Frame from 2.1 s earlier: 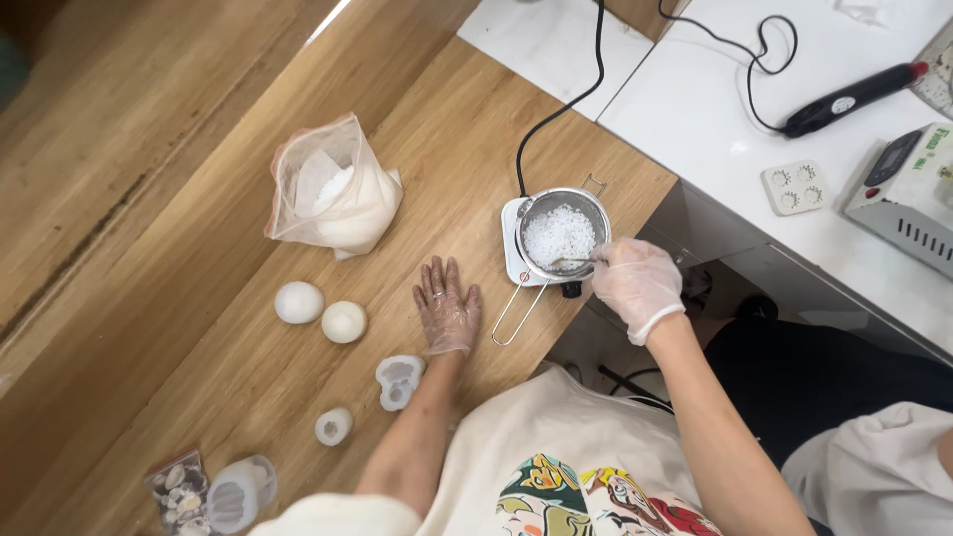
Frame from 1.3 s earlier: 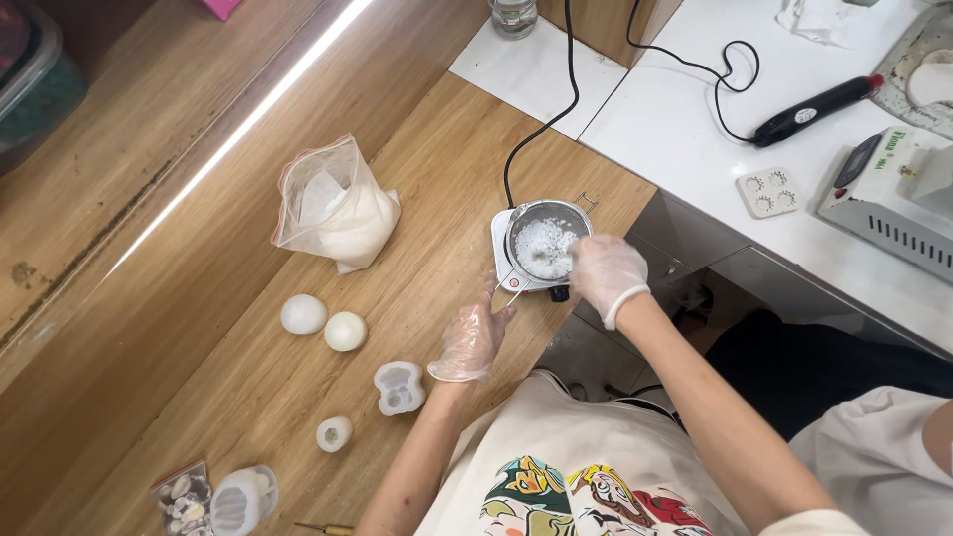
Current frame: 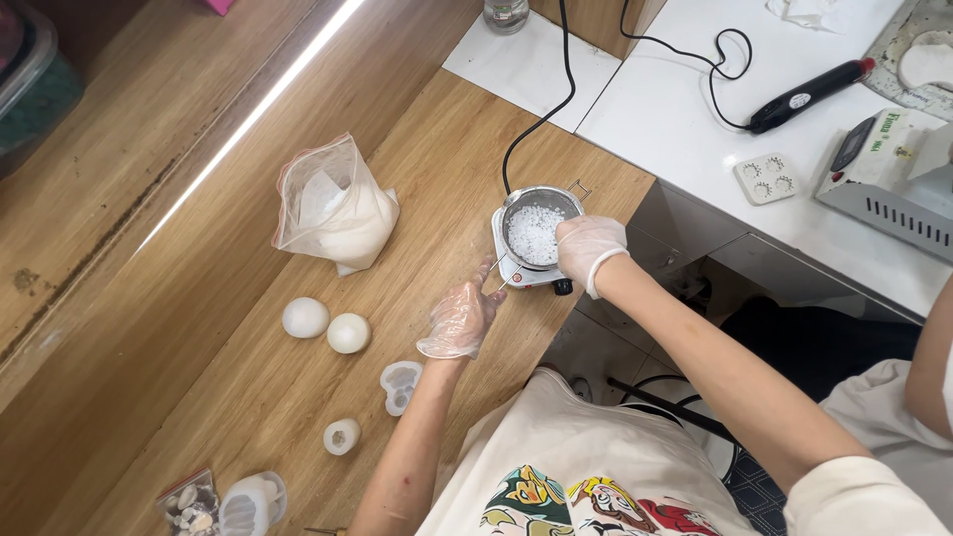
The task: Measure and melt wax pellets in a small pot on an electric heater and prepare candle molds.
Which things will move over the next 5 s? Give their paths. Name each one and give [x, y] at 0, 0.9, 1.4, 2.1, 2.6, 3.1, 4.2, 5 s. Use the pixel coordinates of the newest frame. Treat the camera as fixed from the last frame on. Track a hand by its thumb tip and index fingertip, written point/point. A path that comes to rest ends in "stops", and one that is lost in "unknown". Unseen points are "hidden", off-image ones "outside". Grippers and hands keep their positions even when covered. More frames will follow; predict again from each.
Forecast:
small gold stirring spoon: hidden [562, 233] [547, 214] [552, 214] [557, 210] hidden [563, 231] [555, 231]
right hand: [579, 253]/[575, 250] [585, 243]/[582, 241] [570, 244]/[566, 242] [564, 234]/[568, 237] [574, 236]/[556, 231] [565, 235]/[564, 237] [581, 234]/[576, 236] [576, 238]/[573, 235]

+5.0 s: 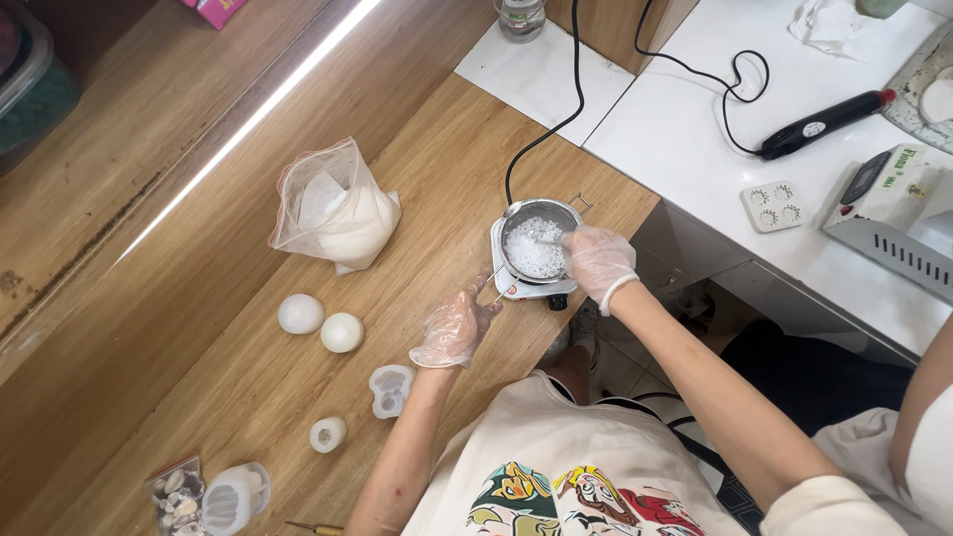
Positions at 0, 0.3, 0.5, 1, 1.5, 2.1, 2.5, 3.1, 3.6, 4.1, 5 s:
small gold stirring spoon: [554, 243] [564, 230] [557, 224] [545, 262] [551, 248] [563, 236] [558, 257] stops
cream round silicone mold: [341, 332] [341, 332] [341, 332] [341, 332] [341, 332] [341, 332] [341, 332] [337, 325] [342, 353] [296, 479] [293, 510]
left hand: [500, 305]/[486, 271] [499, 307]/[485, 271] [500, 307]/[486, 273] [500, 308]/[486, 272] [498, 308]/[484, 274] [504, 311]/[487, 277] [499, 313]/[453, 276] [362, 332]/[310, 305] [372, 371]/[309, 335] [287, 467]/[295, 429] [259, 469]/[280, 451]
right hand: [575, 250]/[572, 247] [573, 264]/[562, 251] [578, 231]/[570, 231] [567, 271]/[555, 272] [575, 261]/[572, 253] [578, 248]/[579, 239] [567, 254]/[584, 218] [602, 315]/[611, 288] [392, 392]/[410, 336] [299, 450]/[295, 452] [294, 458]/[290, 444]

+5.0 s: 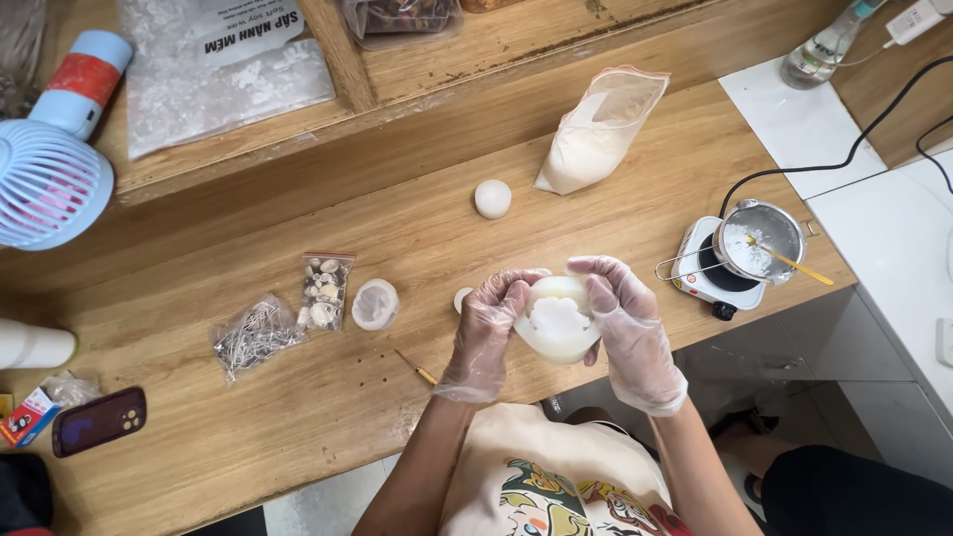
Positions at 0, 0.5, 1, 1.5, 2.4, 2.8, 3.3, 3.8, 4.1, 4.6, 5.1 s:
cream round silicone mold: [558, 322] [553, 341] [557, 345] [551, 351] [538, 338] [529, 344] [534, 359] [553, 373] [548, 364] [533, 318] [521, 257]
white wax flower: [557, 319] [548, 336] [557, 330] [548, 343] [541, 335] [532, 338] [538, 355] [555, 342] [581, 295] [619, 282] [668, 296]
left hand: [523, 283]/[540, 280] [524, 289]/[538, 289] [529, 304]/[542, 298] [524, 352]/[533, 308] [512, 370]/[535, 330] [502, 355]/[520, 331] [497, 348]/[508, 349] [530, 351]/[554, 332] [536, 373]/[554, 337] [528, 322]/[534, 306] [523, 257]/[511, 246]
right hand: [596, 277]/[574, 272] [589, 323]/[566, 303] [583, 327]/[559, 308] [583, 318]/[564, 308] [566, 313]/[550, 301] [567, 323]/[552, 302] [563, 357]/[536, 289] [562, 379]/[520, 348] [582, 314]/[563, 278] [606, 322]/[611, 244] [661, 320]/[652, 272]

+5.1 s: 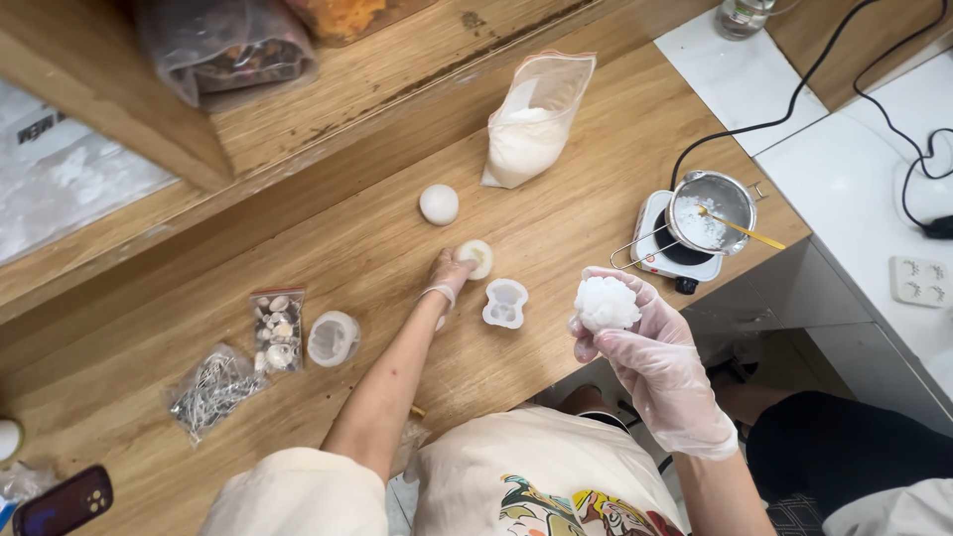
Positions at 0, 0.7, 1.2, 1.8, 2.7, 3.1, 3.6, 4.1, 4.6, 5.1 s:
white round silicone mold: [438, 204] [438, 204] [438, 204] [443, 205] [494, 261] [524, 333] [512, 364] [507, 394] [520, 395] [508, 403]
white wax flower: [606, 304] [560, 309] [575, 306] [582, 304] hidden hidden hidden [562, 334] stops
left hand: [477, 259]/[465, 249] [516, 286]/[576, 284] [537, 280]/[592, 291] [446, 224]/[415, 212] [518, 280]/[469, 218] [511, 325]/[462, 250] [501, 321]/[515, 316] [517, 374]/[525, 329] [506, 353]/[517, 360] [489, 347]/[504, 374]
right hand: [601, 332]/[589, 279] [539, 346]/[555, 280] [555, 344]/[571, 275] [576, 316]/[589, 287] [561, 292]/[562, 276] [552, 307]/[531, 298] [542, 340]/[521, 323] [524, 379]/[506, 326] [552, 372]/[530, 335] [541, 374]/[529, 340]

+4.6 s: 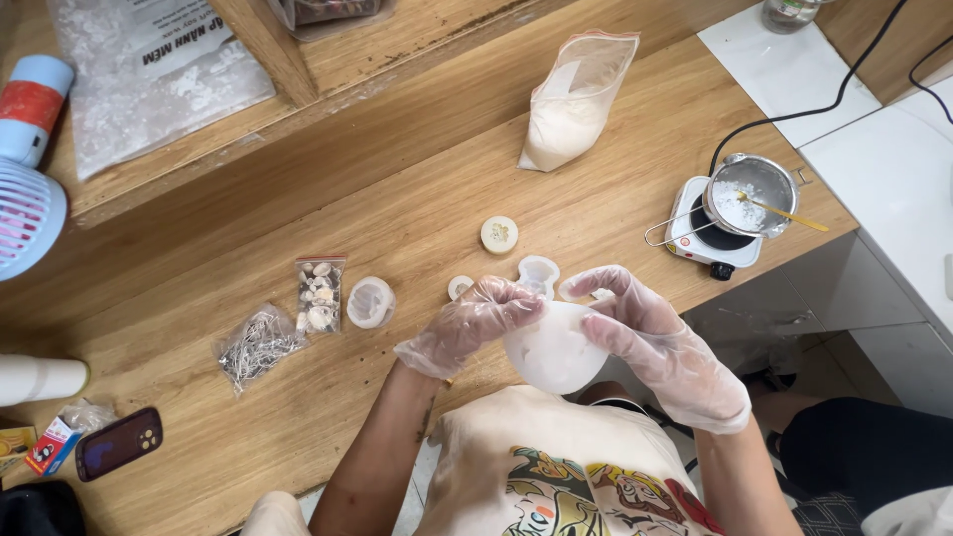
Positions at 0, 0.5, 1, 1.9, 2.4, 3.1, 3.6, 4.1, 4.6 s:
white round silicone mold: [555, 345] [544, 351] [550, 344] [545, 331] [530, 338] [496, 274] [496, 262] [486, 256] [466, 229]
white wax flower: hidden [537, 344] [543, 333] [540, 324] [529, 341] [532, 287] [540, 280] [573, 285] [611, 288]
left hand: [541, 313]/[550, 325] [526, 306]/[537, 337] [518, 297]/[555, 336] [504, 301]/[537, 295] [502, 287]/[526, 288] [510, 277]/[515, 265] [516, 260]/[482, 249] [460, 249]/[459, 248] [447, 222]/[444, 232]
right hand: [588, 324]/[567, 293] [576, 328]/[566, 298] [587, 333]/[581, 295] [590, 301]/[585, 279] [564, 345]/[527, 281] [532, 311]/[550, 255] [543, 296]/[549, 258] [587, 312]/[589, 242] [628, 318]/[630, 254]

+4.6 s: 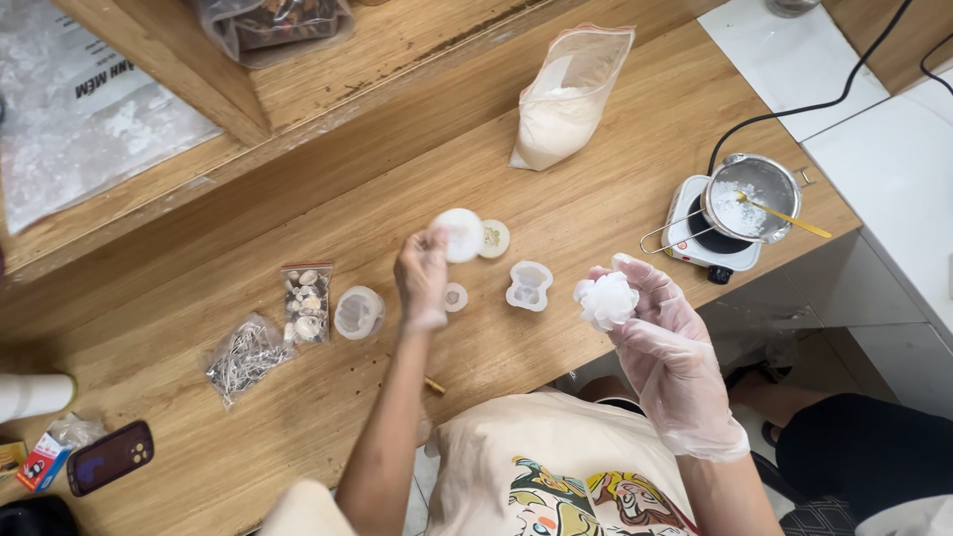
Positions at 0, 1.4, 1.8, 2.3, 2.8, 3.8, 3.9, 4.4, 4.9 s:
white round silicone mold: [457, 235] [424, 258] stops
white wax flower: [606, 299] [593, 301] [599, 307] [592, 305] [606, 308] [598, 309] [596, 305] [595, 300] [641, 296]
left hand: [437, 228]/[435, 237] [559, 280]/[601, 255] [567, 286]/[608, 261] [558, 278]/[609, 260] [553, 275]/[623, 271] [553, 268]/[630, 274] [550, 269]/[627, 274] [548, 274]/[613, 255] [566, 286]/[637, 263]
right hand: [624, 331]/[625, 263] [617, 303]/[619, 281] [626, 303]/[624, 287] [618, 312]/[619, 292] [644, 315]/[643, 272] [594, 358]/[613, 273] [596, 355]/[612, 276] [607, 338]/[623, 286] [629, 331]/[628, 272]

